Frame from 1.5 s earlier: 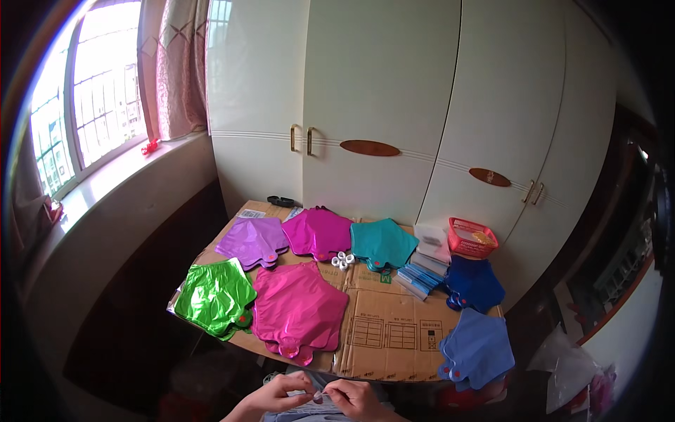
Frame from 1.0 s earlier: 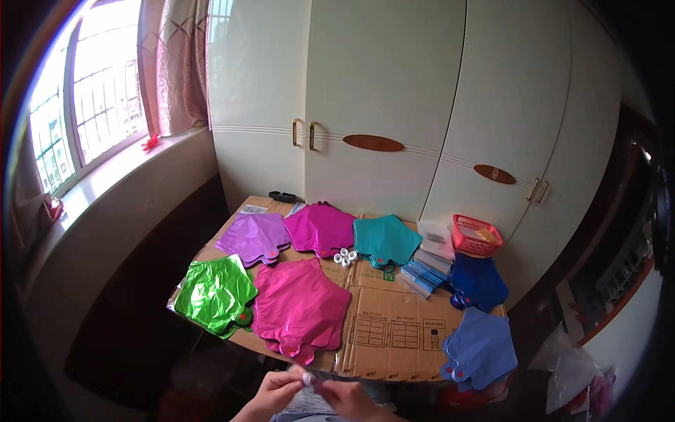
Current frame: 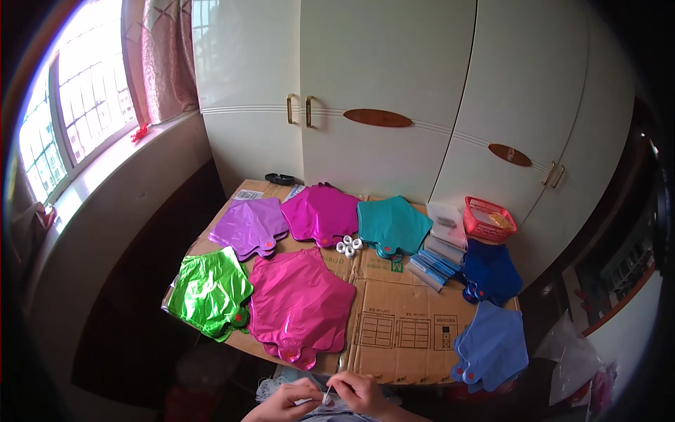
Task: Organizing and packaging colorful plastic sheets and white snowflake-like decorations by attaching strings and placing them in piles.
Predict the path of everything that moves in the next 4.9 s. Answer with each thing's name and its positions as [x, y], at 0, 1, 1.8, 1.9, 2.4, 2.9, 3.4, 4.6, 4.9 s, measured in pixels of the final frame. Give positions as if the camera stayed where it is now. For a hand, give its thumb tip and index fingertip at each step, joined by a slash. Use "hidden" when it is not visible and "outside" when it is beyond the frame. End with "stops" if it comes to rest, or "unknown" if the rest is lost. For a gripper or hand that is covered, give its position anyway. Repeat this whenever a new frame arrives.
white ribbon coil: [327, 399] [315, 365] [333, 381] [337, 381] [338, 372] [360, 258] [358, 251] stops
left hand: [314, 398]/[323, 393] [306, 369]/[316, 363] [331, 390]/[336, 384] [336, 391]/[338, 385] [338, 378]/[329, 365] [296, 359]/[288, 356] [283, 371]/[280, 366] [277, 388]/[273, 382] [311, 381]/[311, 377]
right hand: [328, 392]/[325, 387] [326, 373]/[319, 353] [337, 388]/[335, 375] [341, 386]/[339, 375] [345, 372]/[345, 367] [361, 260]/[365, 260] [365, 255]/[362, 250] [348, 413]/[350, 391] [346, 413]/[348, 393]

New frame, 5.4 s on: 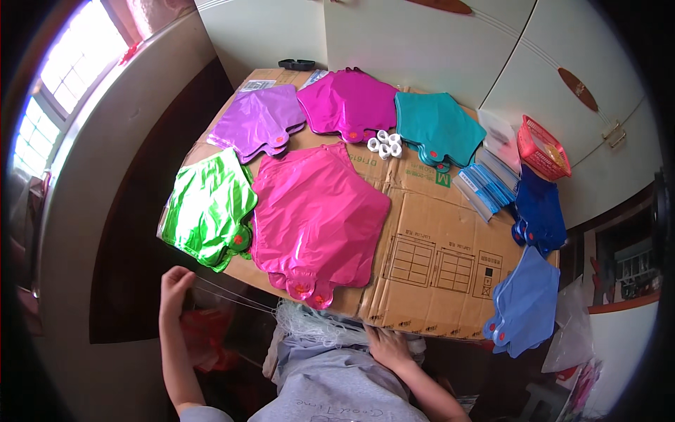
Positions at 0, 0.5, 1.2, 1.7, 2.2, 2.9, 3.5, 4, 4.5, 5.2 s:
white ribbon coil: [232, 296] [184, 285] [321, 367] [325, 363] [317, 351] [269, 349] [263, 345] [261, 312] [231, 300] [143, 295]
left hand: [193, 273]/[192, 277] [108, 239]/[111, 243] [303, 389]/[303, 384] [324, 377]/[311, 374] [308, 359]/[315, 350] [262, 360]/[271, 352] [263, 349]/[271, 340] [257, 310]/[261, 316] [217, 303]/[221, 301] [65, 258]/[64, 248]
right hand: [372, 340]/[366, 320] [371, 341]/[368, 323] [333, 359]/[331, 360] [339, 349]/[343, 344] [330, 349]/[331, 344] [287, 346]/[285, 343] [281, 337]/[281, 333] [333, 343]/[338, 313] [370, 340]/[368, 336] [369, 341]/[368, 337]

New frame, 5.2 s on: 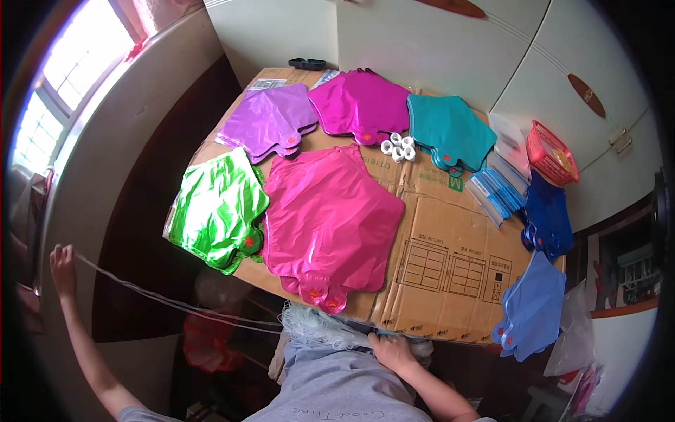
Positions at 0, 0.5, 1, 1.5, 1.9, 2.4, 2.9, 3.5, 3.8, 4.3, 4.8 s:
white ribbon coil: [148, 294] [270, 332] [296, 324] [289, 360] [273, 318] [278, 347] [258, 306] [118, 251] [77, 222] [331, 324] [422, 190]
left hand: [68, 257]/[67, 246] [244, 339]/[252, 337] [297, 343]/[307, 333] [282, 367]/[294, 363] [275, 336]/[281, 321] [276, 347]/[284, 345] [255, 308]/[262, 309] [112, 250]/[115, 246] [67, 226]/[72, 219] [322, 334]/[330, 319] [407, 193]/[421, 180]
right hand: [377, 343]/[377, 340] [287, 366]/[287, 324] [306, 359]/[303, 353] [300, 349]/[296, 347] [292, 344]/[291, 343] [294, 335]/[293, 331] [315, 333]/[316, 314] [373, 344]/[374, 340] [364, 351]/[365, 334] [353, 350]/[339, 325] [440, 198]/[424, 191]

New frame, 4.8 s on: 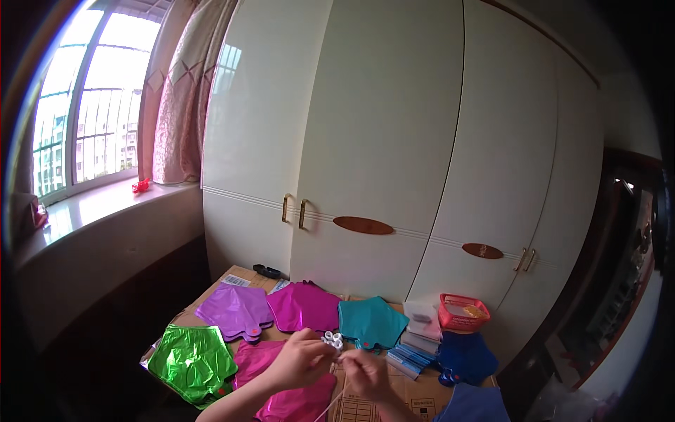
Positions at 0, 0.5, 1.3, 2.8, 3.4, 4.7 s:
white ribbon coil: [337, 357] [338, 344] [342, 331] [344, 336] [341, 333] [337, 341]
left hand: [330, 359]/[336, 352] [332, 353]/[340, 347] [332, 340]/[340, 335] [340, 347]/[346, 339] [339, 336]/[345, 337] [335, 346]/[330, 333]
right hand: [347, 359]/[339, 357] [342, 349]/[338, 350] [342, 348]/[339, 349] [347, 341]/[351, 337] [347, 339]/[343, 330] [342, 346]/[338, 343]

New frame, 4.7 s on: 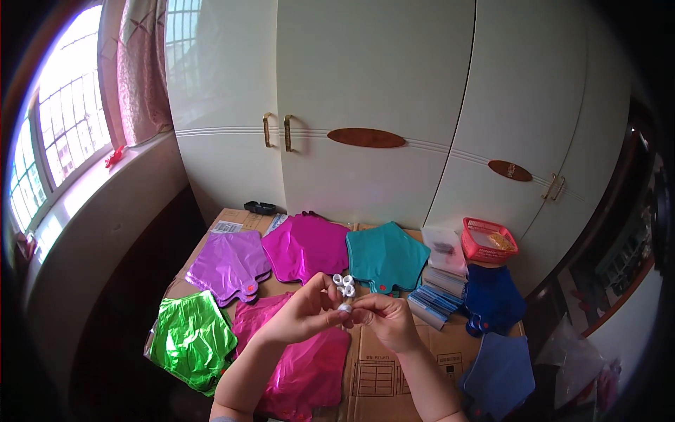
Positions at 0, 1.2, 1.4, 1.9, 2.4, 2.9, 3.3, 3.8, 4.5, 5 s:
white ribbon coil: [345, 308] [350, 300] [364, 286] [356, 289] stops
left hand: [343, 316]/[334, 297] [340, 307]/[341, 291] [319, 291]/[323, 271] [316, 294]/[320, 282] [294, 343]/[301, 325] outside/[264, 417] [236, 413]/[233, 417] [238, 420]/[237, 414] [202, 419]/[200, 415] outside
right hand: [353, 312]/[347, 307] [361, 300]/[358, 295] [370, 286]/[373, 286] [356, 288]/[364, 291] [375, 318]/[369, 307] outside outside outside outside outside

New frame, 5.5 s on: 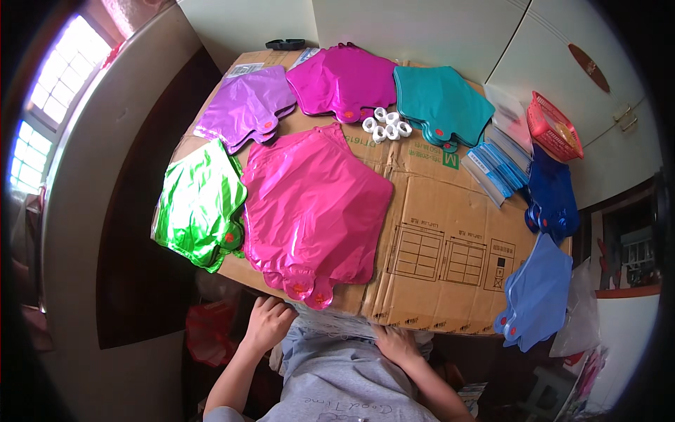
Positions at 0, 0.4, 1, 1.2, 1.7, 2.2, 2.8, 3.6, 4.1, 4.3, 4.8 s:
white ribbon strand: hidden hidden [263, 299] [249, 298] [219, 292] [197, 296] [214, 285] [232, 293] [220, 297] [221, 299] [227, 306]
left hand: [294, 315]/[291, 315] [288, 327]/[281, 324] [255, 299]/[253, 301] [226, 292]/[223, 291] [175, 276]/[176, 275] [130, 267]/[133, 266] [137, 260]/[141, 260] [168, 280]/[172, 279] [152, 283]/[154, 282] [152, 285]/[156, 283] [163, 290]/[164, 289]
right hand: [380, 331]/[371, 320] [380, 332]/[370, 319] [380, 331]/[372, 320] [380, 332]/[372, 321] [379, 330]/[370, 317] [378, 330]/[373, 320] [400, 338]/[395, 324] [418, 340]/[423, 326] [286, 316]/[293, 311] [287, 317]/[292, 315] [290, 309]/[290, 309]

